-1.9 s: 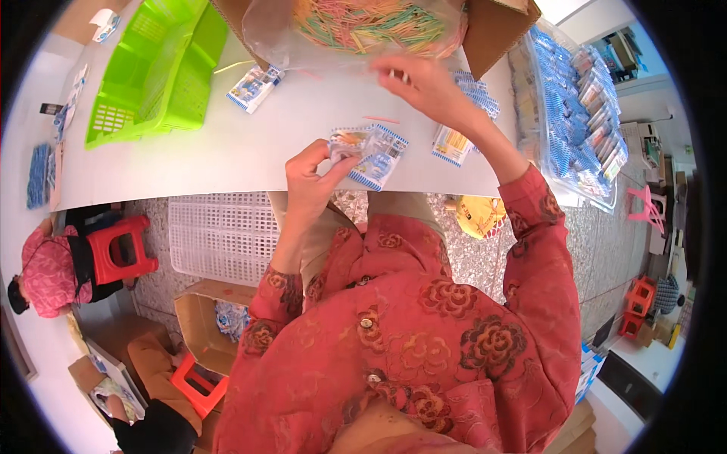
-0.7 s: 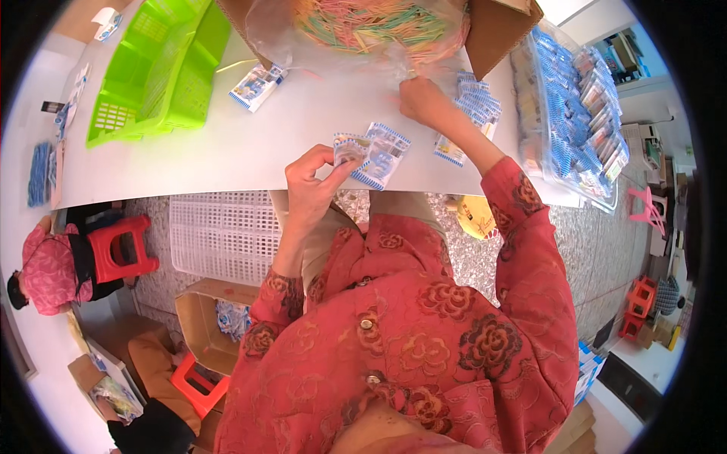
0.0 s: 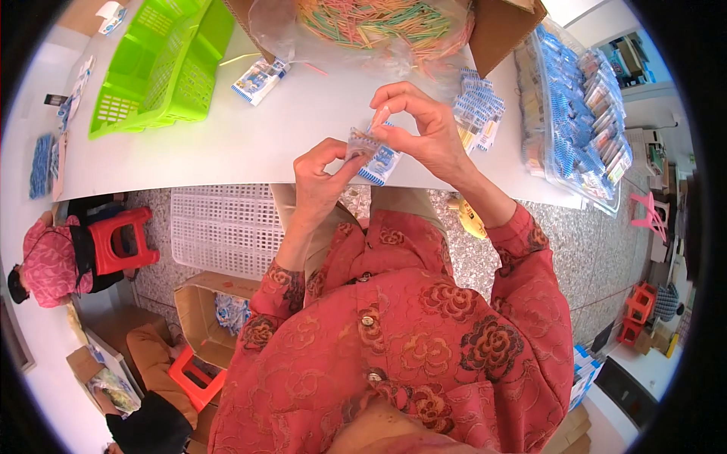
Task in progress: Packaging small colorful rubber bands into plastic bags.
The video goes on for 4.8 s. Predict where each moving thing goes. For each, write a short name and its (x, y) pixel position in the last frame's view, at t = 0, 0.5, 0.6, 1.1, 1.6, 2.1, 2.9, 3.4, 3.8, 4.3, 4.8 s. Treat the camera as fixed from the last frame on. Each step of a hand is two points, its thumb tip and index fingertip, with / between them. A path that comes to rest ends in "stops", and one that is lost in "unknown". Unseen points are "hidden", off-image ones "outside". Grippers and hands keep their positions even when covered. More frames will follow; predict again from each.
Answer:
blue-striped plastic bag: (362, 145) (360, 143) (360, 141) (359, 143) (357, 134) (353, 130) (324, 133) (336, 131) (343, 130) (356, 135) (350, 139)
pink rubber band: (374, 123) (375, 120) (390, 112) (368, 127) hidden hidden hidden hidden hidden hidden hidden
bunch of colorful rubber bands: hidden hidden hidden hidden hidden hidden hidden hidden hidden (377, 81) (371, 123)
left hand: (359, 159)/(356, 153) (358, 156)/(357, 145) (357, 156)/(356, 145) (357, 156)/(354, 153) (346, 146)/(350, 147) (350, 149)/(348, 141) (334, 151)/(332, 141) (344, 148)/(342, 137) (349, 147)/(346, 136) (356, 151)/(346, 154) (357, 153)/(353, 150)
right hand: (380, 134)/(379, 127) (379, 134)/(378, 127) (384, 128)/(385, 120) (374, 138)/(370, 129) (377, 119)/(362, 103) (367, 135)/(360, 126) (428, 25)/(420, 21) (417, 38)/(412, 34) (422, 25)/(416, 18) (389, 80)/(375, 68) (379, 126)/(359, 117)

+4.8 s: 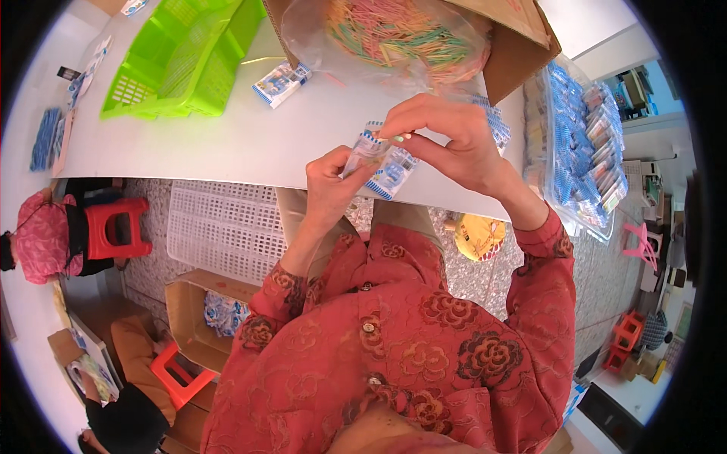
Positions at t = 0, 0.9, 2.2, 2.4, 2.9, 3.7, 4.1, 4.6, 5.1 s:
blue-striped plastic bag: (366, 152) (371, 158) (423, 176) (453, 175) (460, 172) (471, 167) stops
bunch of colorful rubber bands: (395, 138) (394, 123) hidden hidden hidden hidden hidden hidden hidden
left hand: (371, 166)/(367, 163) (375, 172)/(371, 165) (415, 185)/(416, 178) (433, 177)/(434, 167) (445, 173)/(444, 146) (392, 178)/(388, 146) (385, 184)/(372, 151) unknown
right hand: (401, 142)/(386, 131) (394, 133)/(390, 124) (435, 185)/(431, 174) (459, 183)/(459, 174) (463, 174)/(468, 172) (452, 182)/(469, 162) (400, 167)/(408, 143) (401, 161)/(403, 148) (408, 164)/(412, 155)

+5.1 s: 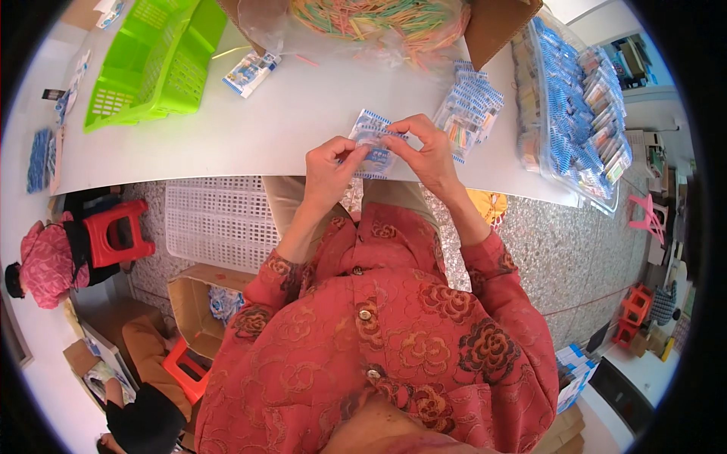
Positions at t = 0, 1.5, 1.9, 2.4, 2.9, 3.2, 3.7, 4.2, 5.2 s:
blue-striped plastic bag: (374, 149) (336, 134) (327, 113) (330, 117) (331, 116) (331, 116) (335, 114) (345, 121) (360, 123)
bunch of colorful rubber bands: hidden hidden hidden hidden hidden hidden (391, 79) (399, 75) (381, 98)
left hand: (364, 153)/(358, 148) (354, 145)/(345, 145) (341, 134)/(335, 136) (345, 143)/(335, 148) (344, 142)/(338, 144) (343, 140)/(336, 145) (346, 135)/(340, 136) (353, 138)/(346, 141) (362, 143)/(350, 140)
right hand: (387, 139)/(391, 129) (356, 137)/(359, 129) (415, 16)/(409, 7) (404, 25)/(396, 19) (408, 20)/(403, 15) (413, 4)/outside (386, 81)/(386, 77) (389, 80)/(389, 77) (371, 108)/(370, 103)

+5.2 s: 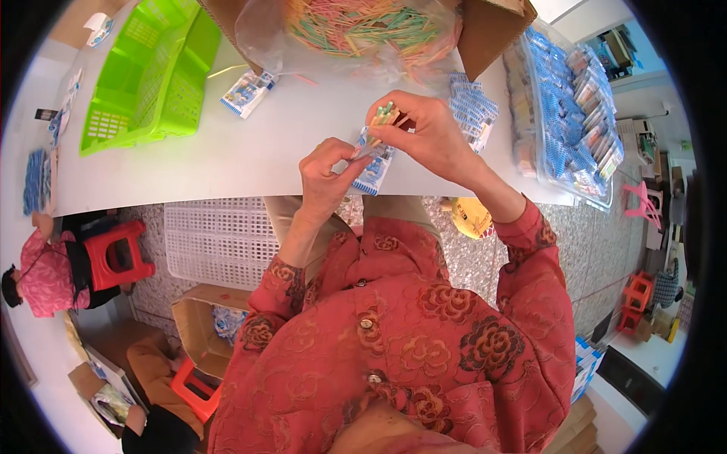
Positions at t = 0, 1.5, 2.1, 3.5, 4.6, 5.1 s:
blue-striped plastic bag: (367, 145) (346, 120) (372, 123) (448, 147) stops
blue-striped plastic bag: (373, 173) (373, 173) (373, 173) (373, 173) (371, 157) (368, 155)
bunch of colorful rubber bands: (384, 118) (361, 91) (371, 127) hidden hidden hidden
left hand: (365, 161)/(353, 158) (352, 128)/(351, 116) (357, 126)/(368, 121) (362, 160)/(357, 142) (369, 170)/(357, 143) (368, 168)/(352, 138)
right hand: (375, 129)/(373, 123) (363, 103)/(354, 92) (393, 117)/(386, 113) (451, 155)/(457, 144) (384, 143)/(388, 132) (380, 149)/(384, 142)

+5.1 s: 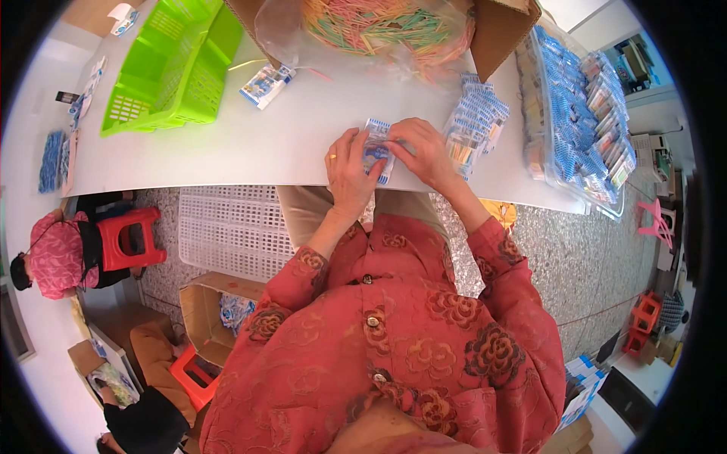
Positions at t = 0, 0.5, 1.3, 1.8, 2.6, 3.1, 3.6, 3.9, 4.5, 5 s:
blue-striped plastic bag: (378, 149) (381, 146) (387, 141) (387, 144) (401, 153) (412, 162) (409, 180) (404, 201) (363, 182) (357, 138)
left hand: (379, 164)/(364, 133) (375, 159)/(367, 148) (382, 161)/(367, 159) (377, 159)/(370, 157) (355, 133)/(348, 129) (384, 164)/(379, 163) (382, 176)/(371, 184) (389, 185)/(383, 189) (369, 171)/(366, 168) (369, 149)/(366, 144)
right hand: (390, 145)/(394, 138) (392, 138)/(393, 131) (400, 147)/(406, 129) (397, 152)/(402, 141) (412, 147)/(417, 139) (409, 152)/(414, 147) (412, 166)/(416, 157) (410, 184)/(415, 175) (380, 173)/(380, 169) (372, 143)/(374, 137)

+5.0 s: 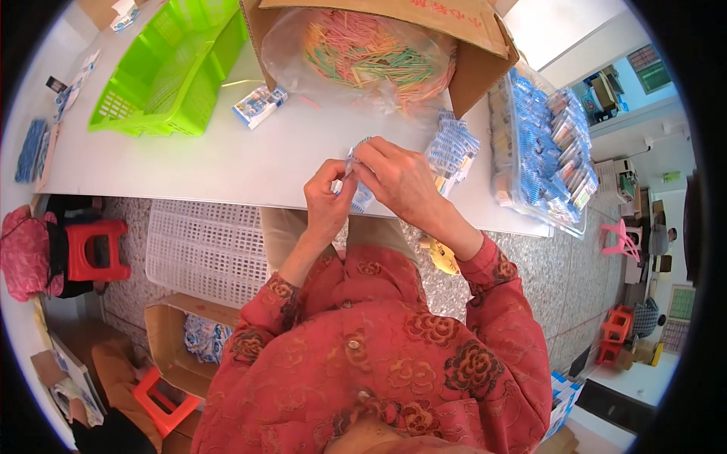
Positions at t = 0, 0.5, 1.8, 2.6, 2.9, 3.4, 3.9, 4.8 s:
blue-striped plastic bag: (351, 162) (359, 148) (352, 160) stops
right hand: (361, 169)/(364, 164) (364, 153)/(365, 144) (427, 84)/(419, 78) (412, 99)/(393, 80) (411, 98)/(396, 81) (409, 94)/(400, 85) (417, 82)/(413, 75) (387, 125)/(386, 125)

